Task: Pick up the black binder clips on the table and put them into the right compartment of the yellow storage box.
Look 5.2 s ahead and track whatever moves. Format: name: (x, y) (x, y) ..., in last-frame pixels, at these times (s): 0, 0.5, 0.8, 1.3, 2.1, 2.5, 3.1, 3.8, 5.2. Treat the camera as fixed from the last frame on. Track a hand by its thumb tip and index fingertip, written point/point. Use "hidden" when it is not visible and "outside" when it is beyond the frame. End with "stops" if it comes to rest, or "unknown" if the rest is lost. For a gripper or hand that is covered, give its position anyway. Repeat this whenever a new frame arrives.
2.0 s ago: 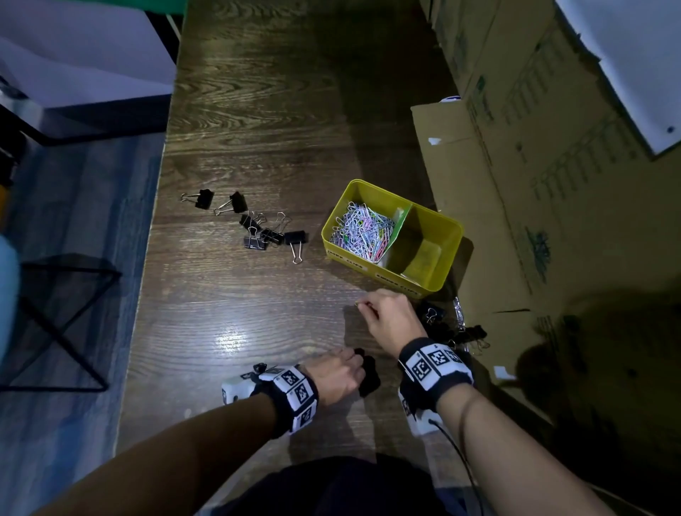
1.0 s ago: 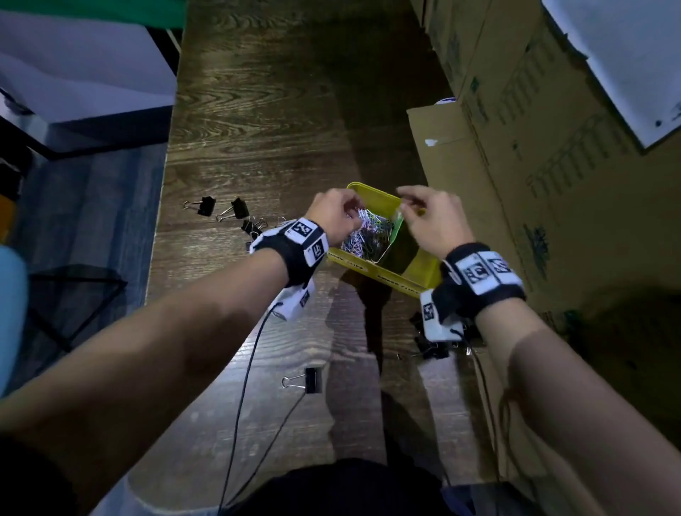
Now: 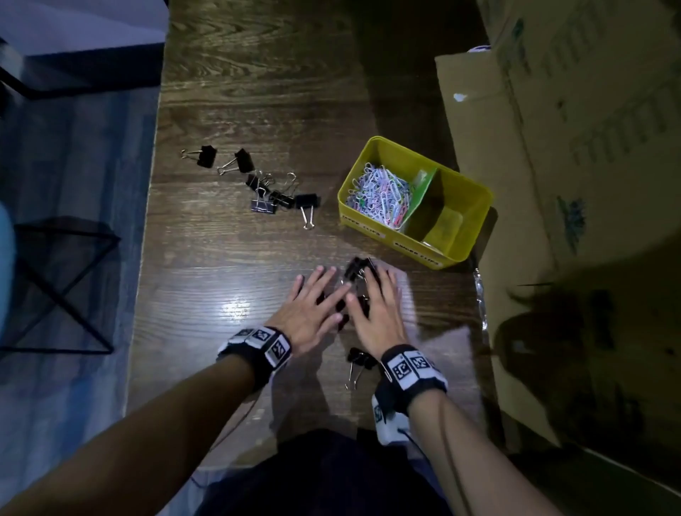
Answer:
black binder clip: hidden (299, 235) (299, 235) (335, 269) (322, 272) (322, 272) (322, 272) hidden hidden
black binder clip: hidden (359, 302) (359, 302) (359, 302) (359, 311) (370, 312) (383, 296) (454, 199) hidden
left hand: (343, 313)/(348, 282) (228, 175)/(209, 144) (276, 169)/(276, 152) (331, 278)/(345, 256) (314, 327)/(312, 308) (284, 297)/(283, 283) (326, 351)/(325, 321) (453, 193)/(443, 195) (296, 263)/(295, 261)
right hand: (351, 293)/(366, 266) (371, 288)/(383, 261) (369, 289)/(379, 259) (371, 288)/(381, 259) (352, 319)/(354, 301) (377, 314)/(375, 311) (394, 298)/(390, 303) (475, 195)/(471, 199) (374, 283)/(372, 280)

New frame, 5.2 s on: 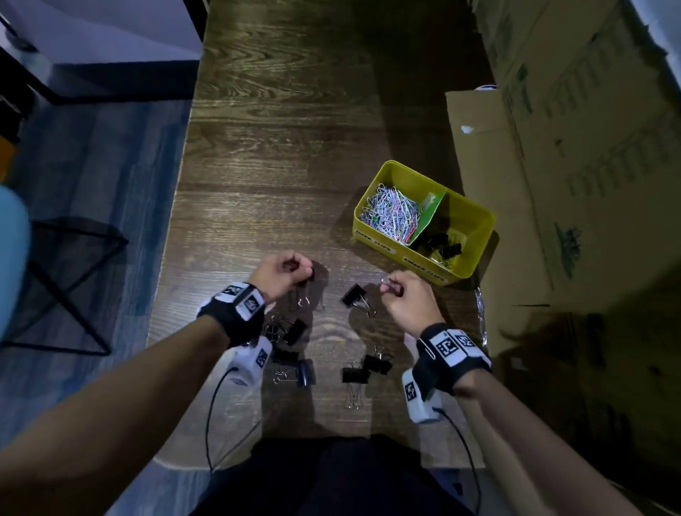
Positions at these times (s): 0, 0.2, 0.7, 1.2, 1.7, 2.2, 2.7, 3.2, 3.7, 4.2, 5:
black binder clip: (305, 372) (305, 372) (305, 372) (305, 372) (305, 372) (305, 372) (305, 372) (322, 345) (314, 341) (306, 340) (321, 329)
black binder clip: (354, 376) (354, 376) (354, 376) (354, 376) (354, 376) (354, 376) (352, 376) (344, 372) (366, 347) (367, 346) (411, 297)
left hand: (310, 273)/(310, 270) (287, 273)/(297, 279) (310, 330)/(299, 313) (391, 219)/(412, 231) (470, 194)/(456, 210) (419, 238)/(418, 242) (275, 379)/(311, 334) (299, 353)/(300, 332) (291, 324)/(287, 310) (258, 303)/(286, 274) (320, 334)/(316, 321)
right hand: (383, 295)/(382, 292) (344, 299)/(356, 276) (343, 296)/(351, 291) (466, 219)/(454, 227) (473, 190)/(451, 204) (429, 233)/(432, 228) (352, 420)/(337, 362) (343, 377)/(336, 359) (363, 355)/(363, 350) (362, 354)/(358, 354) (395, 303)/(399, 298)

